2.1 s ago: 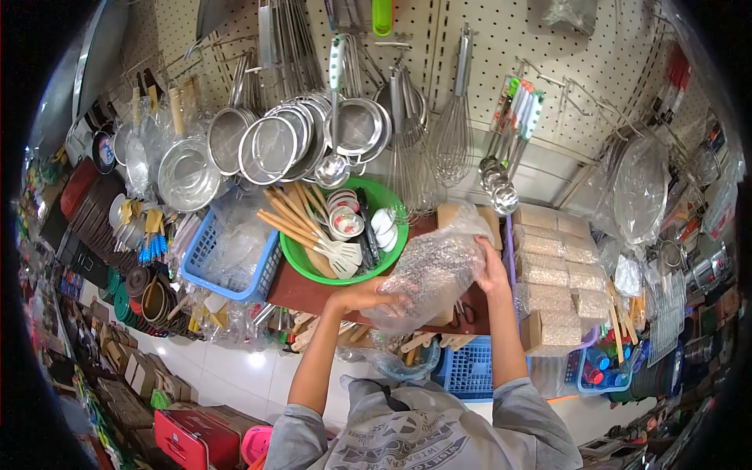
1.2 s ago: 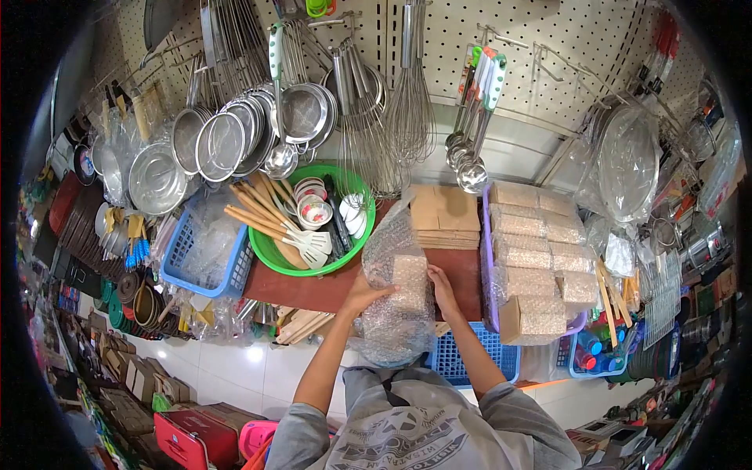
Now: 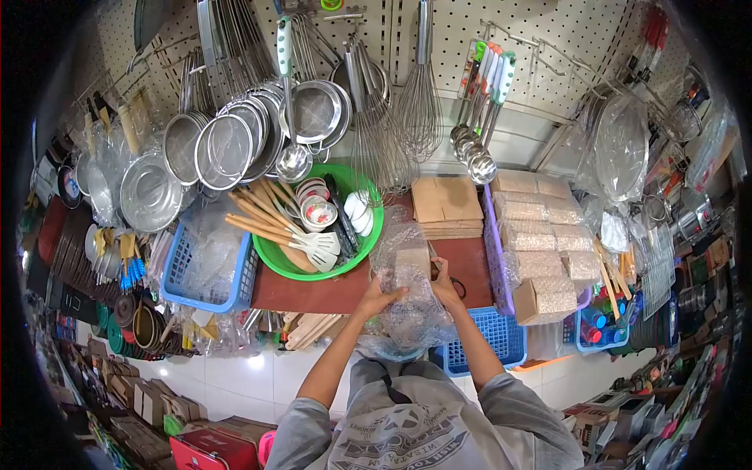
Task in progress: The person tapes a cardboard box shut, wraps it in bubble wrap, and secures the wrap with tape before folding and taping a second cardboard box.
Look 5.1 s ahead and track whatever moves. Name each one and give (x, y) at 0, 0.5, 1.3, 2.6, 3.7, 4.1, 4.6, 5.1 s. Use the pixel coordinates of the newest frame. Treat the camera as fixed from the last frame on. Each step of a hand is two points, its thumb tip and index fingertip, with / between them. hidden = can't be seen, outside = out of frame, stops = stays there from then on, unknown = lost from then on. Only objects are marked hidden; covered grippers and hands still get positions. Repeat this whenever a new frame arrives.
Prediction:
sheet of bubble wrap: (405, 282) (407, 279) (409, 277) (402, 249) (401, 253) (399, 250) (399, 252) (405, 258)
small closed cardboard box: (412, 273) (408, 274) (455, 262) (422, 296) (420, 301) (418, 300) (419, 301) (419, 307)
left hand: (408, 291)/(393, 272) (404, 295)/(391, 274) (405, 285)/(399, 264) (387, 300)/(382, 284) (383, 317)/(376, 283) (396, 323)/(397, 287) (396, 320)/(398, 290) (397, 326)/(396, 295)
right hand: (420, 275)/(432, 260) (416, 281)/(431, 258) (451, 264)/(473, 239) (427, 298)/(402, 276) (423, 302)/(390, 283) (422, 301)/(392, 281) (416, 253)/(424, 243) (424, 254)/(420, 247)

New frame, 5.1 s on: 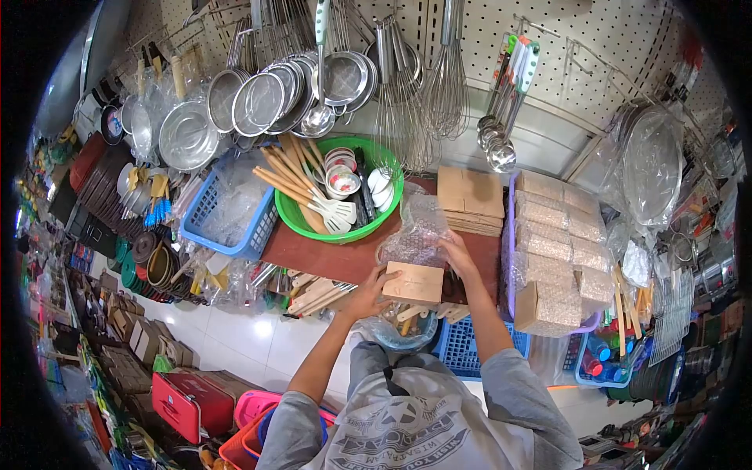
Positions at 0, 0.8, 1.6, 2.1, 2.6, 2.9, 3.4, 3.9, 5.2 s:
sheet of bubble wrap: (416, 239) (425, 234) (435, 230) (418, 282) (418, 285) (417, 284) (417, 279) (418, 274) (422, 263)
small closed cardboard box: (414, 283) (417, 281) (423, 273) (423, 263) (422, 261) (423, 259) (422, 254) stops
left hand: (392, 304)/(398, 271) (394, 302)/(402, 266) (403, 288)/(402, 250) (402, 276)/(403, 249) (401, 273)/(405, 249) (402, 267)/(402, 244) (393, 247)/(384, 227) (403, 272)/(415, 233) (403, 272)/(397, 235)
right hand: (435, 239)/(433, 231) (432, 225)/(434, 211) (441, 252)/(440, 240) (435, 303)/(422, 292) (430, 301)/(421, 295) (431, 299)/(421, 295) (440, 292)/(420, 288) (437, 311)/(424, 292) (434, 276)/(442, 236)

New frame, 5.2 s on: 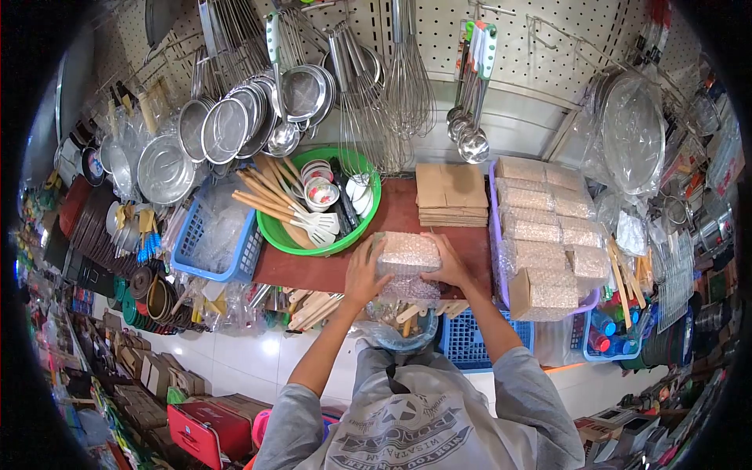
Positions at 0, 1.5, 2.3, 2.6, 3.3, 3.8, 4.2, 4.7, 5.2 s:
sheet of bubble wrap: (409, 264) (436, 260) (432, 285) (441, 311) (529, 350) (618, 336) (614, 305) (608, 297) (599, 295)
small closed cardboard box: (409, 254) (437, 261) (432, 287) (443, 314) (529, 350) (618, 338) (614, 305) (608, 297) (599, 295)
left hand: (391, 276)/(380, 240) (411, 267)/(430, 251) (421, 272)/(448, 281) (435, 278)/(458, 303) (528, 346)/(526, 391) (599, 296)/(606, 307) (603, 323)/(618, 277) (586, 311)/(599, 277) (584, 309)/(592, 276)
right hand: (423, 276)/(425, 234) (438, 290)/(467, 258) (449, 321)/(443, 309) (495, 376)/(518, 317) (553, 385)/(580, 321) (641, 340)/(633, 326) (625, 295)/(609, 293) (616, 289)/(605, 286) (600, 284)/(597, 297)

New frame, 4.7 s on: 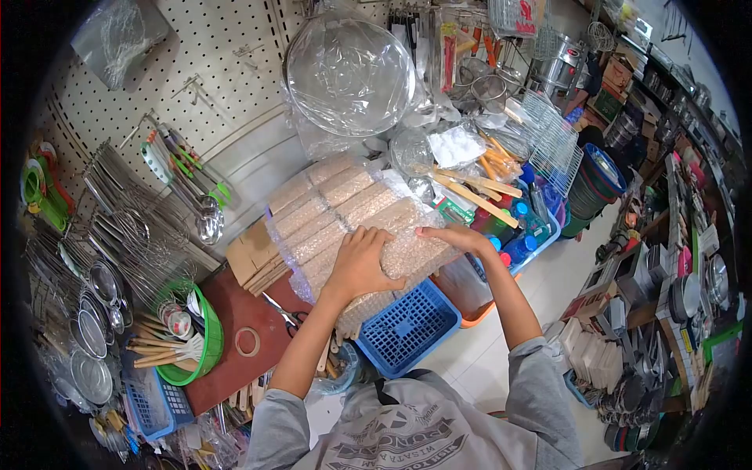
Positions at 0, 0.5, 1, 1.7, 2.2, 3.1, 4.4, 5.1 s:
left hand: (400, 280)/(391, 239) (398, 280)/(386, 242) (397, 277)/(388, 241) (390, 271)/(391, 244) (396, 275)/(393, 239) (402, 282)/(390, 236) (221, 314)/(219, 299) (236, 294)/(244, 287)
right hand: (419, 234)/(429, 229) (415, 235)/(436, 241) (424, 232)/(434, 235) (426, 255)/(441, 214) (422, 239)/(441, 222) (430, 223)/(441, 220) (232, 317)/(227, 292) (257, 287)/(245, 267)

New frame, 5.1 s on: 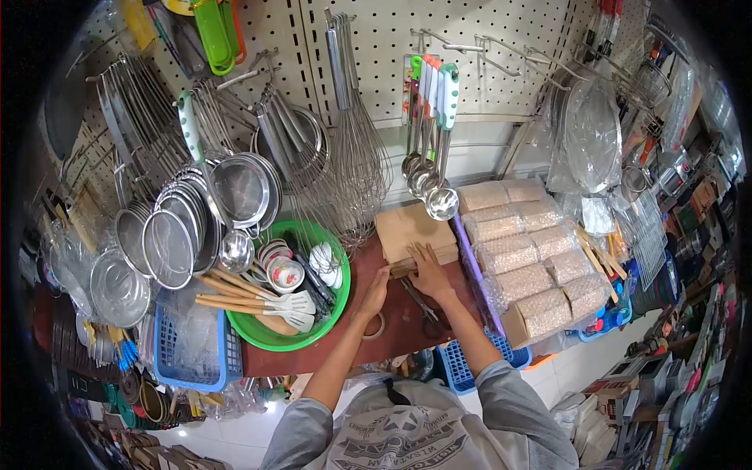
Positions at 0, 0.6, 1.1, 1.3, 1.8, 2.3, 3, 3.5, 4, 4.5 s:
foldable brown cardboard box: (415, 231) (414, 236) (416, 245) (411, 256) (420, 279) (411, 307) (400, 323) (401, 334) (413, 318) (397, 328)
left hand: (386, 270)/(389, 264) (396, 272)/(394, 276) (391, 271)/(391, 272) (387, 270)/(390, 273) (396, 277)/(398, 280) (389, 315)/(390, 308) (387, 366)/(383, 312) (371, 376)/(379, 327) (373, 340)/(367, 298) (387, 345)/(366, 298)
right hand: (412, 272)/(409, 247) (411, 269)/(410, 253) (409, 283)/(406, 270) (410, 292)/(407, 280) (433, 308)/(442, 292) (436, 303)/(450, 288) (437, 307)/(418, 295) (438, 307)/(406, 320) (443, 324)/(427, 298) (415, 349)/(420, 296)

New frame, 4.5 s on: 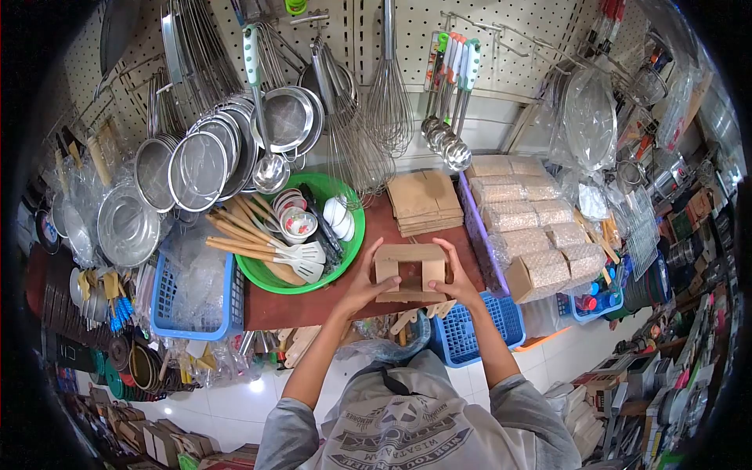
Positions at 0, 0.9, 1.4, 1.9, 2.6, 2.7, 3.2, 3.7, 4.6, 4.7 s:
foldable brown cardboard box: (410, 271) (429, 277) (419, 267) stops
roll of clear tape: (377, 276) (377, 276) (377, 276) (379, 278) (369, 295) (367, 297) (365, 292) (367, 267) (354, 255) (352, 255)
left hand: (402, 283)/(383, 239) (415, 295)/(416, 263) (404, 281)/(405, 256) (391, 288)/(387, 259) (362, 317)/(361, 307) (361, 318)/(361, 309) (365, 301)/(358, 275) (354, 254)/(360, 237) (352, 255)/(349, 233) (347, 253)/(347, 233)
right hand: (428, 288)/(434, 239) (438, 285)/(443, 257) (446, 274)/(450, 243) (455, 268)/(449, 240) (374, 316)/(370, 302) (371, 316)/(369, 305) (374, 301)/(377, 311) (378, 276)/(376, 287) (364, 261)/(371, 274) (363, 261)/(367, 274)

